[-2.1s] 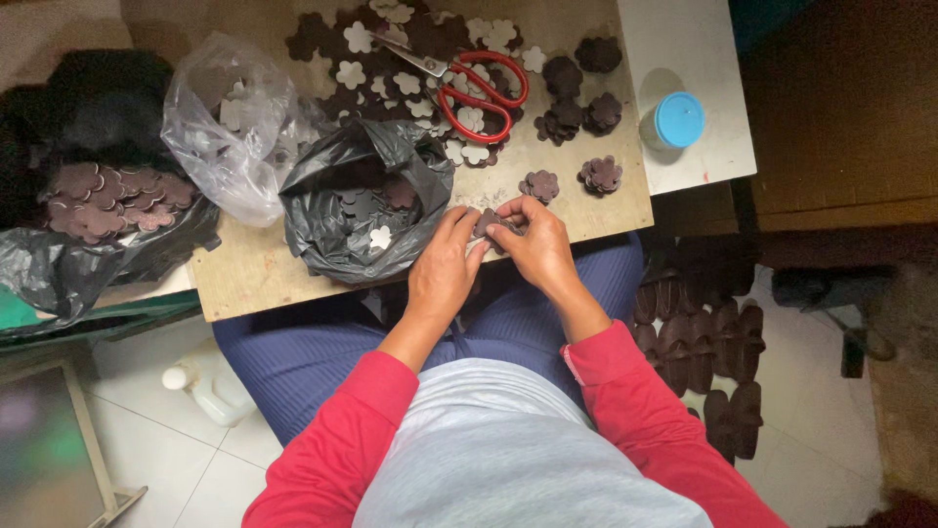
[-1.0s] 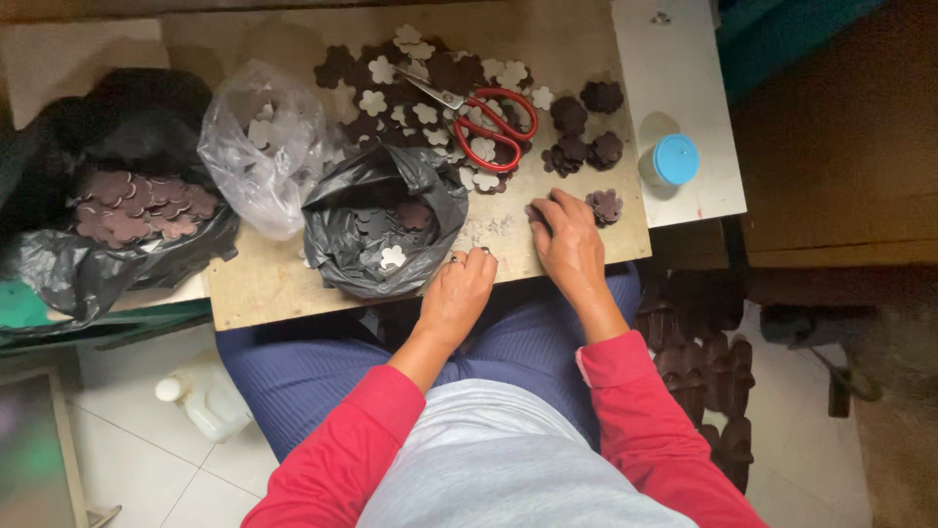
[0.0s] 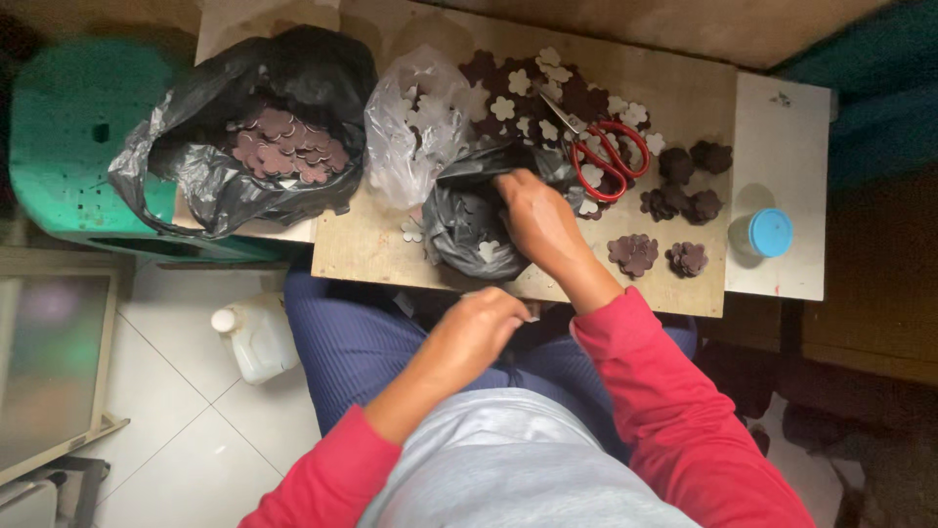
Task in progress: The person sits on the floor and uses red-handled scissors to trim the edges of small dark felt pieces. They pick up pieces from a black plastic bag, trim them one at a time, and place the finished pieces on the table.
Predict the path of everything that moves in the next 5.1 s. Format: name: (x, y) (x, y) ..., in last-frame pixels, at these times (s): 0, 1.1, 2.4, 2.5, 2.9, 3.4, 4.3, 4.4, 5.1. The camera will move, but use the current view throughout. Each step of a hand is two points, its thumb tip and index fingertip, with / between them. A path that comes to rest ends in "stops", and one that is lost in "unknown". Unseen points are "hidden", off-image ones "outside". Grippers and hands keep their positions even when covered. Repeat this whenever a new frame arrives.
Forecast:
small black plastic bag: (491, 214) (509, 213) (510, 221) (510, 209) stops
handful of dark felt flowers: hidden hidden (519, 199) (523, 200) (503, 233) (509, 239) (510, 242) (510, 253) (533, 301)
left hand: (512, 324)/(517, 317) (476, 203)/(468, 189) (484, 227)/(485, 180) (494, 218)/(486, 177) (472, 206)/(500, 196) (482, 211)/(510, 200) (510, 223)/(517, 216) (507, 227)/(516, 225) (542, 274)/(552, 283)
right hand: (506, 206)/(492, 176) (500, 221)/(496, 163) (516, 209)/(527, 189) (523, 211)/(528, 196) (513, 262)/(517, 214) (516, 224)/(521, 216) (522, 232)/(530, 230) (525, 232)/(527, 227) (569, 283)/(568, 277)

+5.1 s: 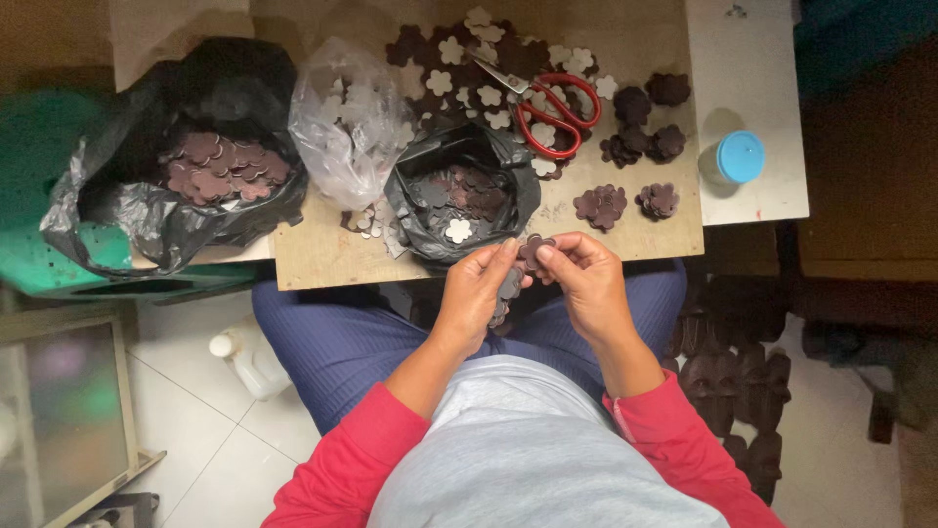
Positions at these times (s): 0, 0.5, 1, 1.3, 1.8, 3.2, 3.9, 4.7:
red-handled scissors: (533, 98) (533, 98) (533, 97) (529, 97) (590, 151) (541, 300) (542, 300) (554, 272)
handful of dark felt flowers: (513, 276) (521, 286) (478, 260) (464, 260) (470, 266) (479, 283) (475, 284) (471, 285)
brown felt flower: (535, 255) (541, 260) (495, 235) (476, 231) (487, 236) (502, 266) stops
left hand: (515, 248)/(528, 254) (535, 266)/(535, 260) (491, 238)/(489, 230) (473, 238)/(463, 211) (484, 241)/(479, 225) (495, 268)/(497, 248) (496, 268)/(498, 249) (494, 273)/(498, 263)
right hand: (546, 251)/(545, 245) (552, 256)/(545, 244) (553, 127)/(556, 91) (550, 101)/(548, 70) (572, 170)/(582, 173) (539, 335)/(522, 307) (538, 337)/(534, 320) (529, 303)/(543, 296)

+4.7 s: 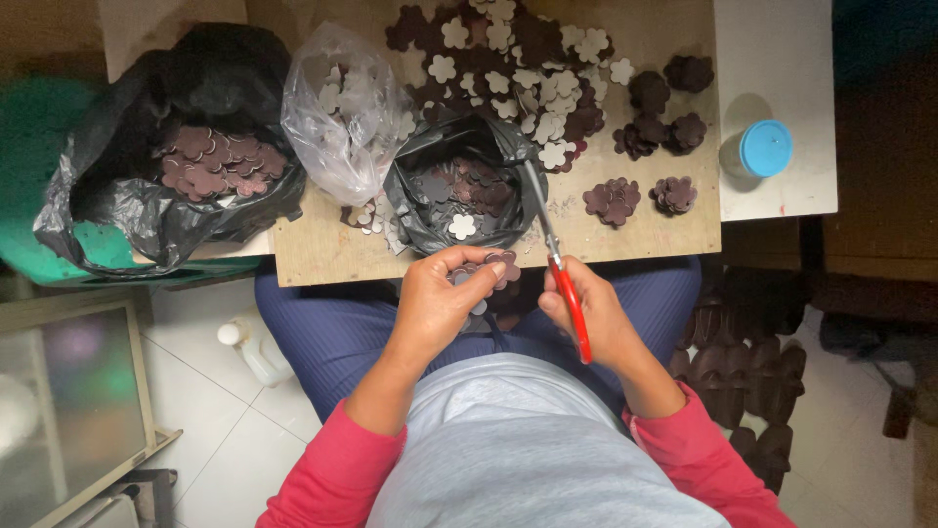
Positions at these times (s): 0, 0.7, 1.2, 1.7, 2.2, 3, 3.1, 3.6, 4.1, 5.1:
red-handled scissors: (560, 270) (591, 212) (565, 306) (561, 295) (553, 287) (550, 265) (572, 257) (614, 238) (609, 246) (600, 212)
handful of dark felt flowers: (475, 282) (489, 293) (502, 284) (504, 275) (514, 287) (515, 310) (517, 312) (494, 280) (494, 290) (494, 296)
brown felt flower: (501, 267) (554, 229) (554, 229) (554, 229) (554, 229) (554, 229) (554, 229) (554, 229) (554, 229) hidden
brown felt flower: hidden hidden hidden hidden hidden hidden hidden (538, 268) (530, 264) (553, 225)
left hand: (498, 270)/(503, 259) (486, 254)/(516, 262) (497, 243)/(514, 238) (474, 238)/(513, 226) (478, 242)/(531, 242) (501, 250)/(547, 250) (518, 266)/(540, 255) (530, 275)/(520, 263) (503, 261)/(512, 264) (486, 269)/(510, 247)
right hand: (535, 299)/(549, 292) (560, 237)/(586, 223) (511, 324)/(549, 296) (517, 309)/(552, 287) (518, 309)/(557, 281) (528, 288)/(542, 264) (539, 266)/(557, 253) (562, 259)/(577, 250) (551, 270)/(578, 255) (568, 231)/(593, 218)

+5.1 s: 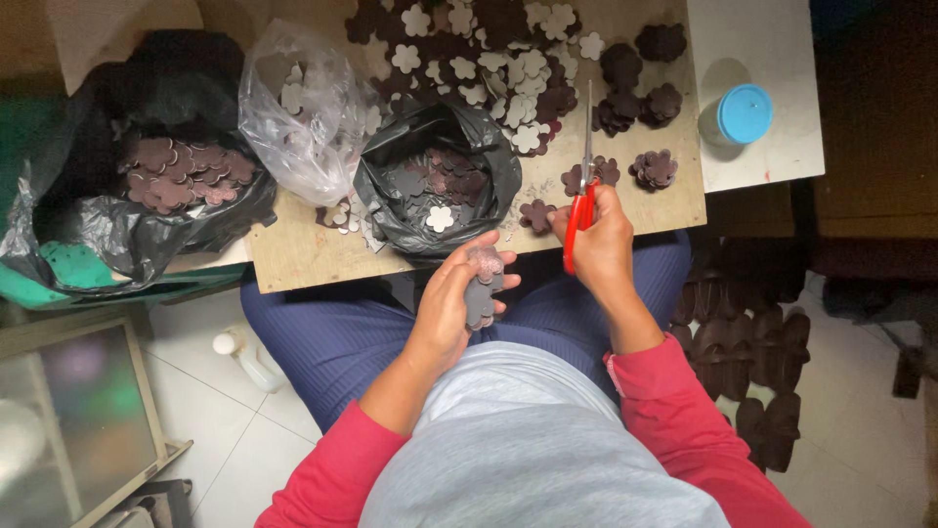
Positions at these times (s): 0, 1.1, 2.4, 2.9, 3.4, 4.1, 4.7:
red-handled scissors: (583, 194) (583, 228) (521, 285) (518, 282) (520, 282) (614, 235) (609, 182)
handful of dark felt flowers: (481, 287) (465, 276) (459, 278) (457, 276) (452, 274) (472, 283) (466, 290)
brown felt flower: hidden (489, 244) (477, 240) (475, 238) (470, 238) (504, 265) (549, 212)
left hand: (471, 261)/(494, 236) (486, 254)/(483, 245) (475, 252)/(477, 234) (474, 250)/(477, 233) (471, 249)/(473, 234) (503, 271)/(506, 257) (457, 251)/(482, 246)
right hand: (553, 215)/(577, 201) (561, 247)/(549, 238) (510, 315)/(506, 289) (510, 317)/(512, 295) (507, 315)/(521, 301) (558, 244)/(575, 249) (565, 202)/(591, 193)

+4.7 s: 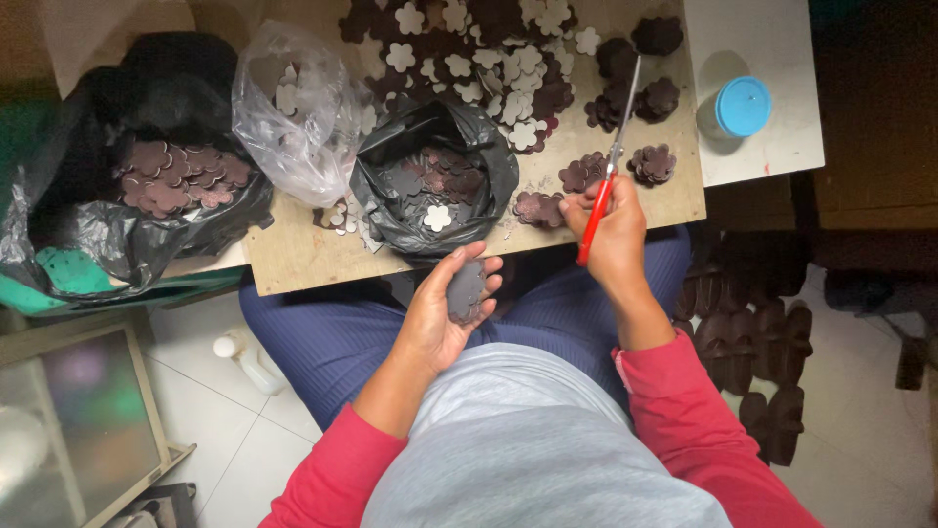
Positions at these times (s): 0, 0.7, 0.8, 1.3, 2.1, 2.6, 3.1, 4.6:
red-handled scissors: (608, 179) (525, 285) (525, 283) (533, 268) (596, 222) (530, 288) stops
handful of dark felt flowers: (466, 290) (484, 275) (483, 277) (485, 277) (467, 276) (446, 267) stops
brown felt flower: hidden hidden hidden hidden (502, 267) (477, 252) stops
left hand: (456, 251)/(482, 245) (457, 236)/(495, 230) (452, 235)/(494, 231) (466, 244)/(498, 233) (501, 269)/(496, 255) (476, 252)/(468, 241) stops
right hand: (564, 200)/(590, 191) (496, 312)/(519, 270) (495, 317)/(518, 270) (500, 311)/(508, 262) (543, 254)/(570, 237) (521, 319)/(515, 295) (515, 321)/(517, 302) (520, 319)/(529, 310)

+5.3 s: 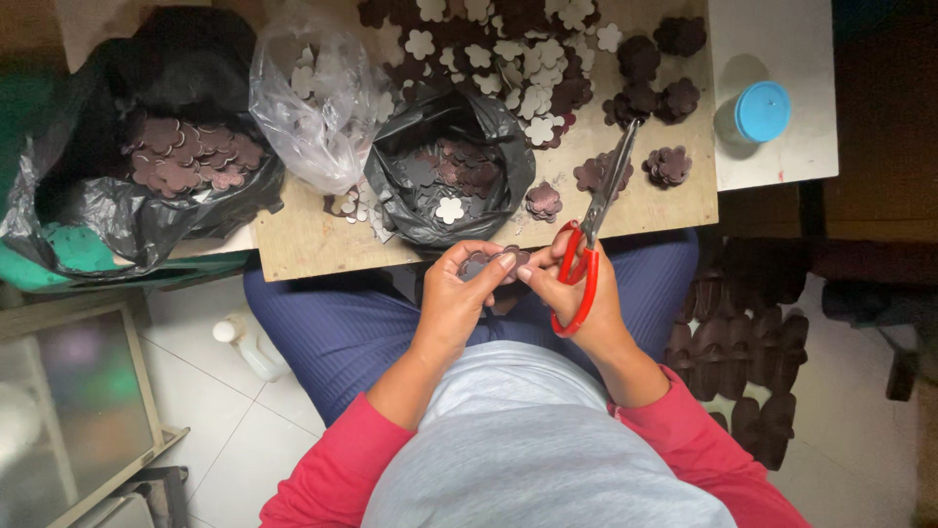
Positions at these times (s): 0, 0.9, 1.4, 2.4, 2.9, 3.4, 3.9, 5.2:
red-handled scissors: (586, 245) (611, 198) (522, 283) (612, 232) (597, 229) (607, 188) (521, 285) (621, 216)
brown felt flower: (514, 263) (543, 200) (543, 200) (543, 200) (543, 200) hidden hidden hidden
brown felt flower: hidden (471, 285) (484, 282) (520, 262) (515, 259) (543, 198) stops
brown felt flower: hidden hidden hidden hidden hidden (473, 291) (477, 280) (544, 237)
left hand: (507, 260)/(503, 254) (429, 226)/(486, 219) (449, 227)/(500, 221) (507, 260)/(500, 241) (500, 255)/(497, 245) (445, 239)/(490, 229) (438, 232)/(484, 219) (453, 242)/(482, 225)
right hand: (524, 269)/(556, 254) (559, 220)/(596, 205) (490, 299)/(524, 274) (544, 254)/(575, 238) (541, 256)/(569, 239) (565, 199)/(593, 192) (482, 297)/(514, 269) (565, 237)/(595, 224)

